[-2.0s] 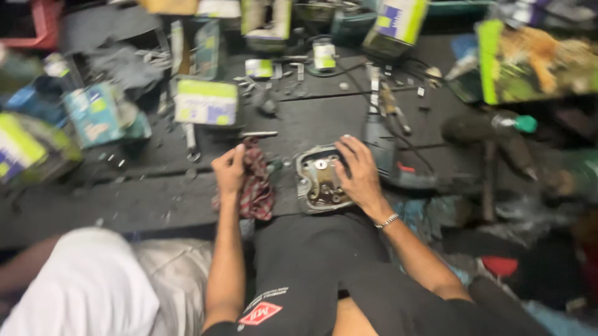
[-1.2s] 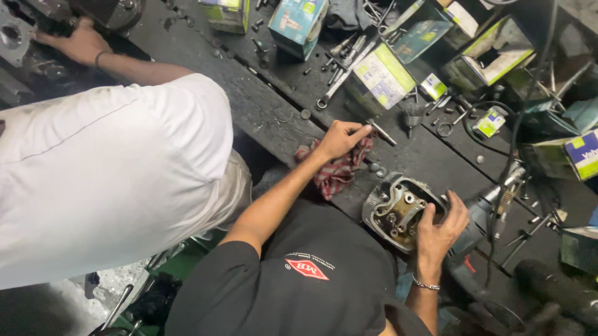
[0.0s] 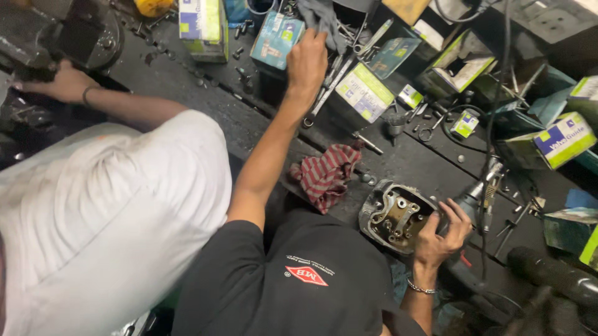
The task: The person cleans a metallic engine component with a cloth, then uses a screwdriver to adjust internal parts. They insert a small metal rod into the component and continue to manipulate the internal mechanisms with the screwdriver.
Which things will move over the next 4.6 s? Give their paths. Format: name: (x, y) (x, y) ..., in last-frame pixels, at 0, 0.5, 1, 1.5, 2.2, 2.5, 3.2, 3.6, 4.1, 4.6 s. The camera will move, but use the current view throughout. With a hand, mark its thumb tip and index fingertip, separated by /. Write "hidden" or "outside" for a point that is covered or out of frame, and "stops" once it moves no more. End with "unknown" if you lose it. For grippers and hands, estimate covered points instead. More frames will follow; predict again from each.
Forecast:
grey cloth: (321, 21) (438, 192) (446, 201) (544, 223) (458, 215) (459, 223) (438, 181) (441, 205) (489, 199) (435, 208)
left hand: (322, 42)/(327, 32) (457, 260)/(485, 213) (452, 253)/(479, 210) (376, 146)/(445, 140) (438, 295)/(477, 238) (439, 287)/(477, 240) (452, 262)/(487, 204) (417, 252)/(457, 209) (336, 164)/(389, 135) (381, 234)/(452, 206)
right hand: (435, 213)/(441, 205) (469, 246)/(472, 199) (455, 218)/(453, 194) (543, 250)/(539, 218) (457, 233)/(446, 208) (462, 231)/(459, 208) (414, 218)/(451, 188) (455, 195)/(433, 196) (524, 213)/(493, 187) (426, 203)/(426, 191)

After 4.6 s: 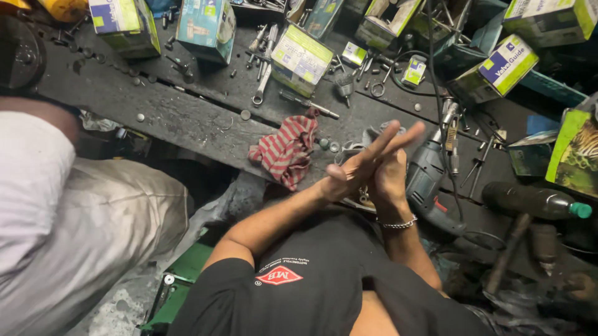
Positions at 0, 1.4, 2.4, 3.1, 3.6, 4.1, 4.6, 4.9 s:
grey cloth: (383, 140) (337, 212) (407, 179) (382, 215) (358, 197) (412, 241) (336, 216) (403, 238)
left hand: (325, 169)/(393, 125) (258, 179)/(312, 89) (378, 163)/(353, 98) (392, 204)/(409, 146) (304, 86)/(326, 59) (383, 189)/(389, 141) (342, 136)/(388, 90) (357, 229)/(418, 197)
right hand: (378, 144)/(378, 135) (327, 201)/(332, 168) (457, 188)/(484, 137) (443, 231)/(437, 166) (409, 165)/(400, 153) (476, 218)/(481, 203) (371, 174)/(372, 166) (469, 192)/(471, 174)

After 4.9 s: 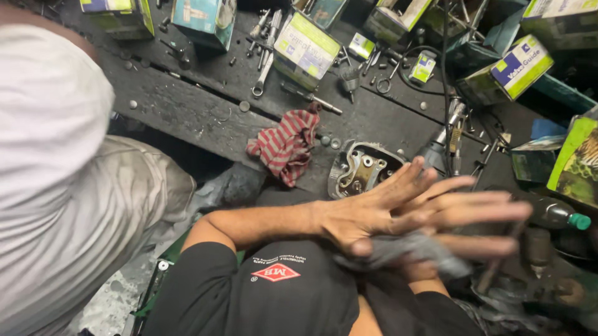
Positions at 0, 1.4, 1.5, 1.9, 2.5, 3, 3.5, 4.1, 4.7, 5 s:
grey cloth: (406, 252) (505, 193) (472, 187) (455, 175) (384, 157) (360, 110) (278, 84) (337, 130) (331, 141) (367, 172)
left hand: (361, 242)/(426, 215) (339, 117)/(383, 134) (276, 96)/(330, 61) (376, 264)/(433, 197) (394, 176)/(398, 140) (357, 129)/(375, 131) (278, 105)/(285, 95) (344, 161)/(348, 162) (344, 168)/(362, 145) (389, 203)/(390, 197)
right hand: (476, 206)/(480, 189) (553, 199)/(589, 170) (552, 184)/(590, 156) (460, 182)/(491, 149) (393, 191)/(470, 136) (443, 180)/(392, 119) (451, 159)/(423, 114) (359, 216)/(321, 165) (412, 202)/(410, 142) (361, 227)/(395, 172)

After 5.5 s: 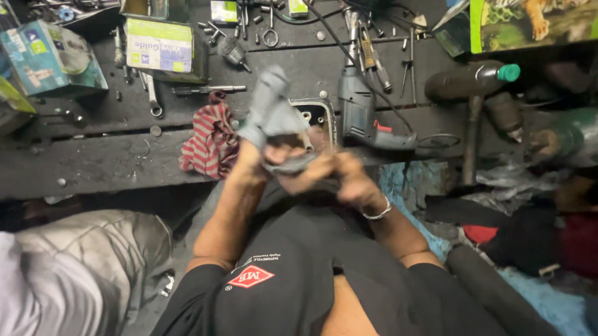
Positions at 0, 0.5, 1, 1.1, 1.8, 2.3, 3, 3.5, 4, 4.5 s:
grey cloth: (273, 117) (354, 127) (286, 115) (281, 112) hidden hidden hidden (90, 30) stops
left hand: (254, 98)/(273, 124) (369, 142)/(363, 116) (291, 156)/(272, 108) (266, 153)/(263, 107) unknown
right hand: (348, 190)/(308, 142) (423, 136)/(373, 97) (289, 174)/(288, 129) (274, 179)/(266, 131) (261, 140)/(264, 155) (321, 114)/(311, 139) (277, 106)/(265, 129) (272, 105)/(257, 125) (274, 116)/(258, 135) (280, 108)/(268, 130)

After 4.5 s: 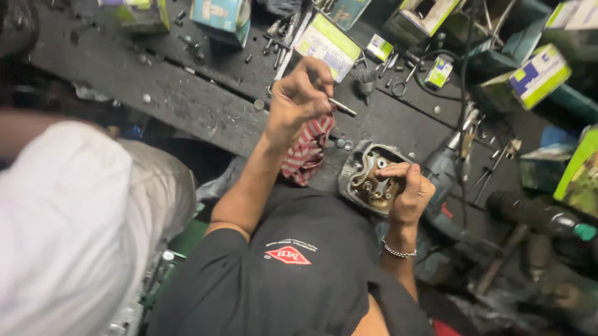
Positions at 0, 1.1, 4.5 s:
left hand: (325, 107)/(315, 104) (258, 206)/(259, 197) (326, 126)/(332, 124)
right hand: (417, 165)/(385, 173) (364, 159)/(346, 179) (563, 202)/outside

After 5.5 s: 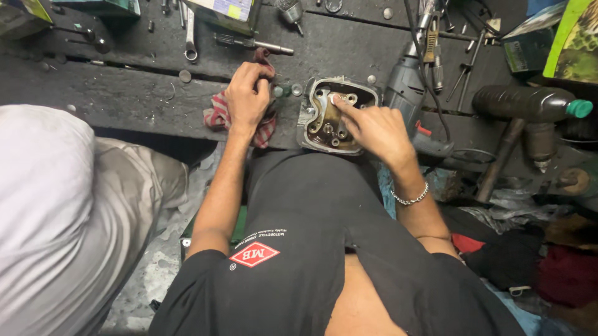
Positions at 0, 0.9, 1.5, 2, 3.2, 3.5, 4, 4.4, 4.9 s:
small dark green cylinder with grey top: (279, 91) (279, 91) (285, 88) (177, 67) (208, 88) stops
left hand: (261, 79)/(266, 75) (263, 76)/(268, 72) (280, 96)/(291, 77) (170, 67)/(188, 65) (286, 66)/(281, 70) (288, 69)/(280, 75) (284, 72)/(276, 79) stops
right hand: (343, 119)/(343, 107) (355, 107)/(360, 93) (351, 110)/(348, 99) (344, 113)/(341, 102) (336, 106)/(341, 84) (339, 106)/(343, 86) (340, 108)/(343, 89) stops

